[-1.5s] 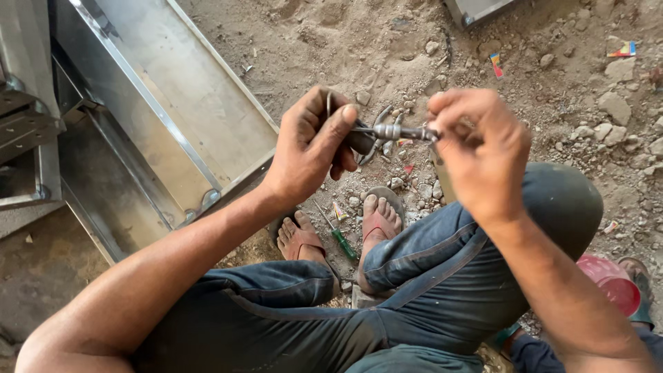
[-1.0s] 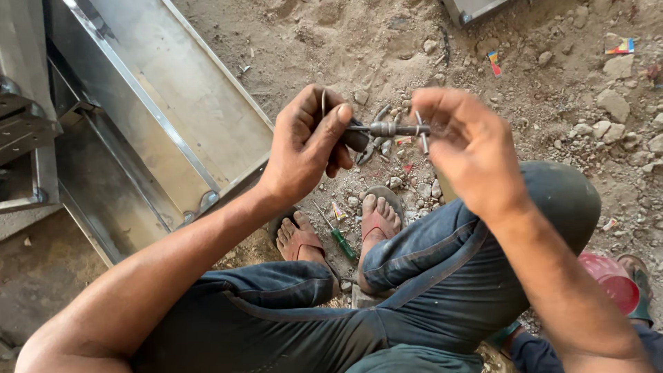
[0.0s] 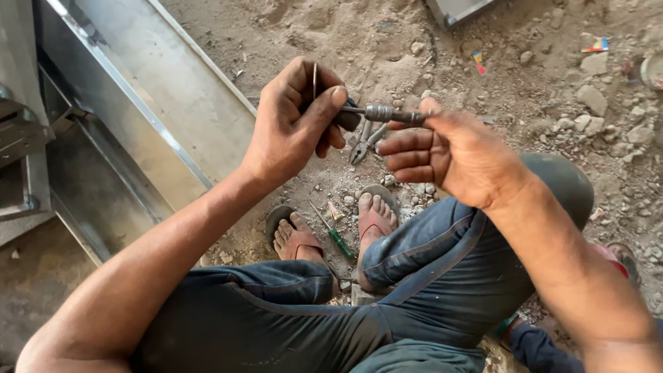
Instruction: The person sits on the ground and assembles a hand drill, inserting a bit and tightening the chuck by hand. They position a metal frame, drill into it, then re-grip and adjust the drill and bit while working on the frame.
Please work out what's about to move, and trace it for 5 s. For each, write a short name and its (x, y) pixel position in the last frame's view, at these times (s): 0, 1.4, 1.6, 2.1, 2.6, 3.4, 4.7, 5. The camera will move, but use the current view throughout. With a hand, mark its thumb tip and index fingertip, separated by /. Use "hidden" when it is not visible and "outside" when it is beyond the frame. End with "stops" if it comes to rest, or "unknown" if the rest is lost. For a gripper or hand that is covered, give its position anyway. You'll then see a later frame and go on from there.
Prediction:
dark metal latch piece with flat plate: (340, 112) (269, 116) (275, 137) (285, 132) (280, 134) (299, 141) (276, 149) (283, 152)
T-handle tap wrench (hand drill): (385, 114) (362, 176) (544, 152) (479, 185) (466, 195) (466, 195) hidden hidden
left hand: (339, 89)/(335, 90) (257, 69)/(280, 94) (268, 98)/(289, 115) (279, 118)/(290, 112) (275, 121)/(283, 115) (296, 131)/(308, 123) (276, 144)/(282, 133) (284, 146)/(290, 138)
right hand: (425, 103)/(391, 122) (360, 208)/(355, 194) (489, 186)/(496, 182) (452, 189)/(460, 178) (450, 158)/(446, 147) (482, 174)/(491, 162) (461, 177)/(464, 168) (435, 174)/(442, 167)

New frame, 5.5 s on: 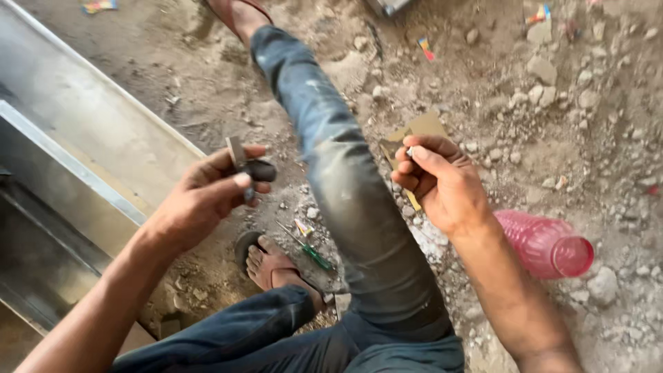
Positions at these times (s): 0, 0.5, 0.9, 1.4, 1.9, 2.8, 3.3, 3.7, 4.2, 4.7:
dark metal latch piece with flat plate: (251, 170) (276, 185) (284, 188) (215, 132) (169, 172) (185, 188) (205, 186) (209, 184) (208, 185) (200, 184)
small silver screw: (410, 151) (346, 152) (339, 161) (295, 183) (261, 200) (244, 197) (234, 191) (225, 192) (230, 191) hidden
left hand: (244, 175)/(263, 152) (263, 205)/(290, 165) (273, 208)/(298, 169) (215, 142)/(227, 127) (193, 165)/(189, 159) (192, 191)/(183, 180) (209, 193)/(212, 179) (210, 188)/(214, 179) (208, 191)/(211, 180) (203, 190)/(204, 179)
right hand: (423, 150)/(415, 142) (361, 146)/(346, 143) (350, 154)/(335, 154) (300, 143)/(292, 139) (248, 193)/(244, 191) (227, 184)/(222, 179) (215, 181)/(213, 171) (206, 178)/(205, 169) (213, 179)/(214, 171) (217, 180)/(217, 174)

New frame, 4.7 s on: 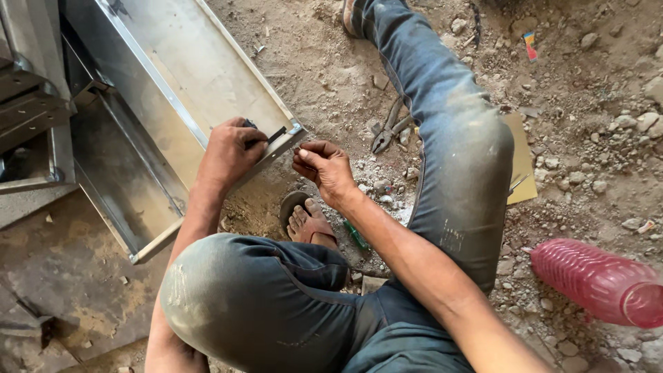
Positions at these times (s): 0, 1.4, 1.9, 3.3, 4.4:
dark metal latch piece with flat plate: (267, 134) (257, 139) (254, 151) hidden hidden
small silver screw: (297, 151) (277, 159) stops
left hand: (269, 140)/(272, 129) (269, 154)/(275, 143) stops
right hand: (288, 131)/(289, 126) (268, 144)/(266, 136) (264, 138)/(266, 136) (267, 142)/(270, 140) (267, 137)/(258, 154)

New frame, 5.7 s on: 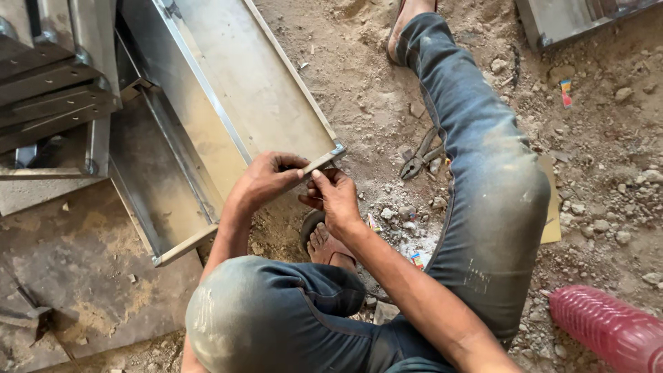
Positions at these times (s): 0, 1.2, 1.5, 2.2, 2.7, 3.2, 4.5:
green-handled screwdriver: hidden hidden hidden hidden (360, 261) (360, 261) (363, 241)
left hand: (303, 174)/(308, 166) (309, 170)/(312, 163) (311, 170)/(315, 163) (309, 171)/(314, 162) (308, 169)/(314, 164) (310, 171)/(313, 163) (322, 173)/(317, 156)
right hand: (309, 154)/(305, 158) (303, 160)/(299, 164) (308, 155)/(298, 163) (316, 159)/(303, 164) (318, 158)/(312, 160) (313, 164)/(306, 169) (366, 248)/(369, 226)

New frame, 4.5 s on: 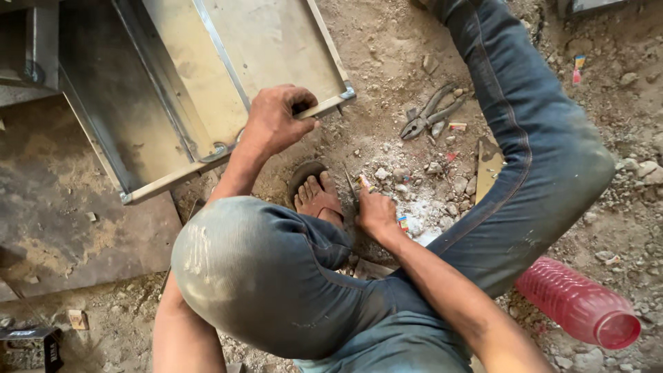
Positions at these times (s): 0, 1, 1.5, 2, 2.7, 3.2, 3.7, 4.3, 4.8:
green-handled screwdriver: (355, 199) (376, 197) (352, 174) (352, 171) (350, 166) (352, 168) (351, 169) (351, 171) (345, 175)
left hand: (321, 121)/(318, 101) (311, 121)/(319, 101) (322, 135)/(315, 107) (321, 137)/(314, 107) (321, 138)/(312, 108) (321, 141)/(312, 108) (319, 138)/(311, 107) (304, 123)/(315, 106) (304, 122)/(315, 103)
right hand: (354, 206)/(359, 185) (376, 203)/(372, 178) (354, 191)/(352, 167) (355, 189)/(348, 169) (354, 187)/(347, 167) (353, 188)/(347, 168) (350, 181)/(349, 158) (351, 169)/(349, 179) (348, 167)/(343, 188)

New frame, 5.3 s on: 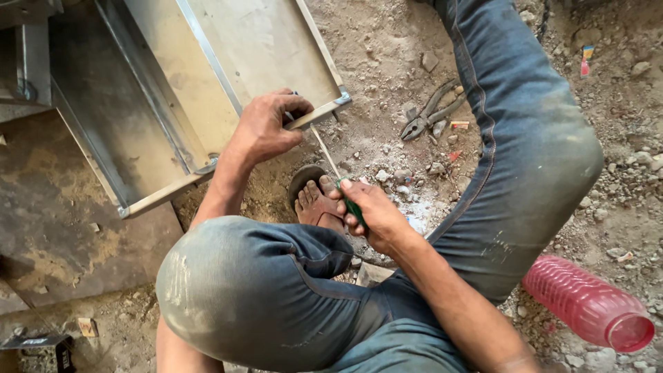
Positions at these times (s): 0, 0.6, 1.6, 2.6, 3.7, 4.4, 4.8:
green-handled screwdriver: (343, 186) (341, 183) (345, 178) (334, 175) (343, 175) (340, 176) (342, 181)
right hand: (346, 179)/(335, 195) (338, 176)/(337, 184) (342, 184)/(343, 172) (335, 196)/(328, 174) (343, 191)/(339, 166) (341, 189)/(337, 163) (340, 182)/(333, 164)

